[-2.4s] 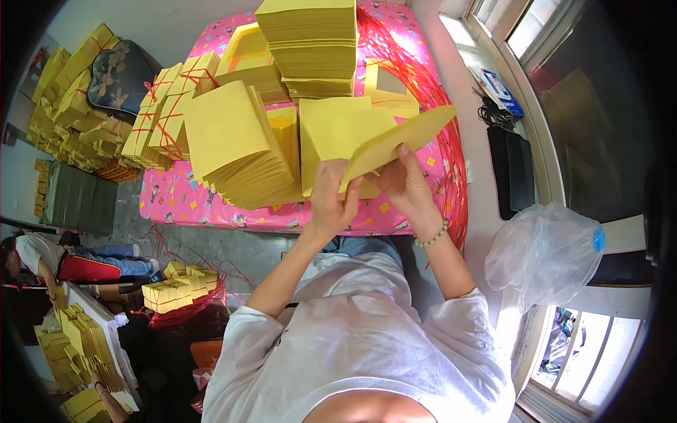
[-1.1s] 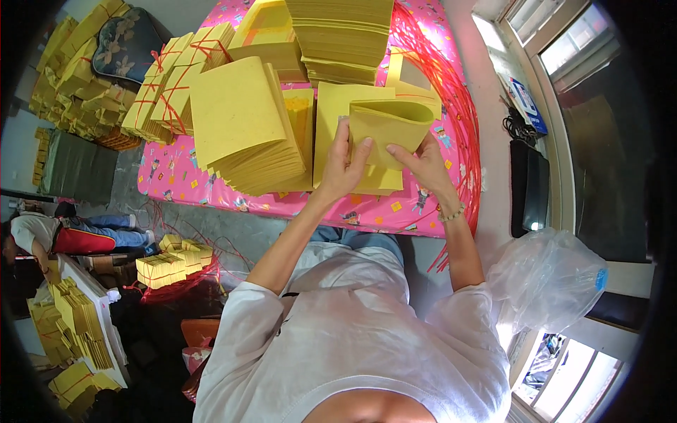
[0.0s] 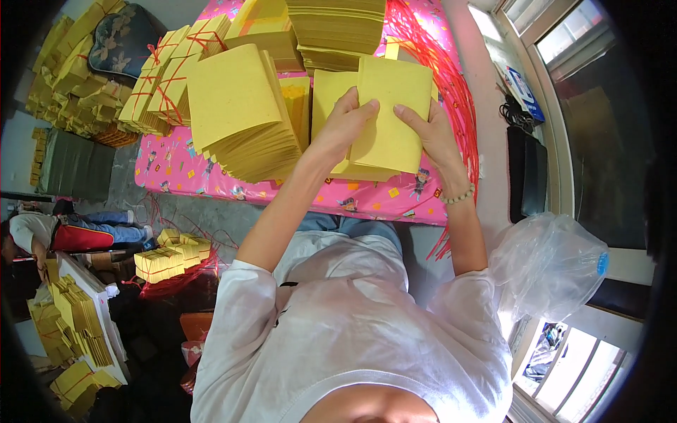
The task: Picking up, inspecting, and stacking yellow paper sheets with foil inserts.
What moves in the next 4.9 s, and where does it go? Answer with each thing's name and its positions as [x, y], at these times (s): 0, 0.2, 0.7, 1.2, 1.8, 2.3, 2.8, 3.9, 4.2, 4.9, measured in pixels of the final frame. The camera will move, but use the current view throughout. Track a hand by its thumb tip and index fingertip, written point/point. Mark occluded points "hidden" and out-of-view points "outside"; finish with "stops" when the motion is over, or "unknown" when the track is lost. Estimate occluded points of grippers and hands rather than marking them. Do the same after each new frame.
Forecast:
folded yellow paper sheet: [390, 114] [391, 114] [397, 114] [393, 122] [385, 130] [373, 146] [377, 138] [377, 122] [405, 159] [370, 128]
right hand: [397, 108]/[398, 94] [399, 108]/[399, 92] [404, 113]/[405, 91] [405, 108]/[398, 98] [407, 104]/[394, 99] [409, 107]/[397, 108] [399, 139]/[391, 139] [441, 133]/[430, 129] [446, 114]/[439, 113] [401, 104]/[399, 95]

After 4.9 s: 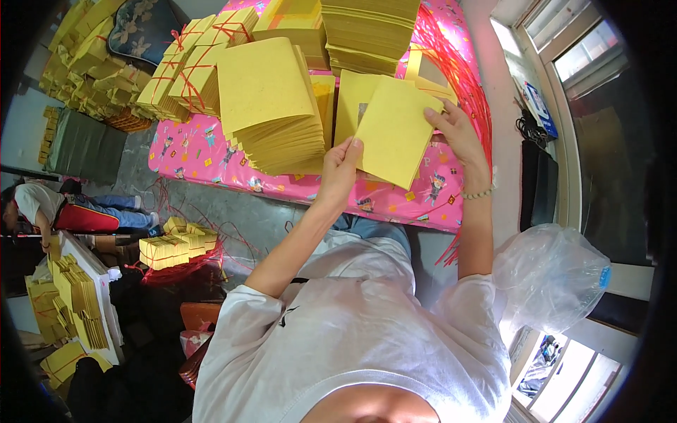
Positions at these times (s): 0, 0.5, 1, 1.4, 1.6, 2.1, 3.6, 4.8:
folded yellow paper sheet: [395, 131] [377, 122] [367, 126] [367, 126] [367, 126] [367, 126] hidden hidden
stack of folded yellow papers: [270, 103] [270, 103] [270, 103] [284, 109] [287, 110] [290, 88] [385, 99] [389, 104]
left hand: [361, 139]/[375, 141] [315, 199]/[326, 203] [224, 121]/[243, 126] [237, 97]/[267, 115] [240, 93]/[270, 115] [243, 68]/[269, 77] [345, 66]/[360, 81] [353, 66]/[366, 82]
right hand: [426, 110]/[423, 102] [389, 104]/[397, 90] [305, 64]/[309, 68] [297, 91]/[298, 88] [300, 93]/[302, 88] [311, 65]/[302, 66] [409, 76]/[398, 76] [415, 80]/[407, 83]

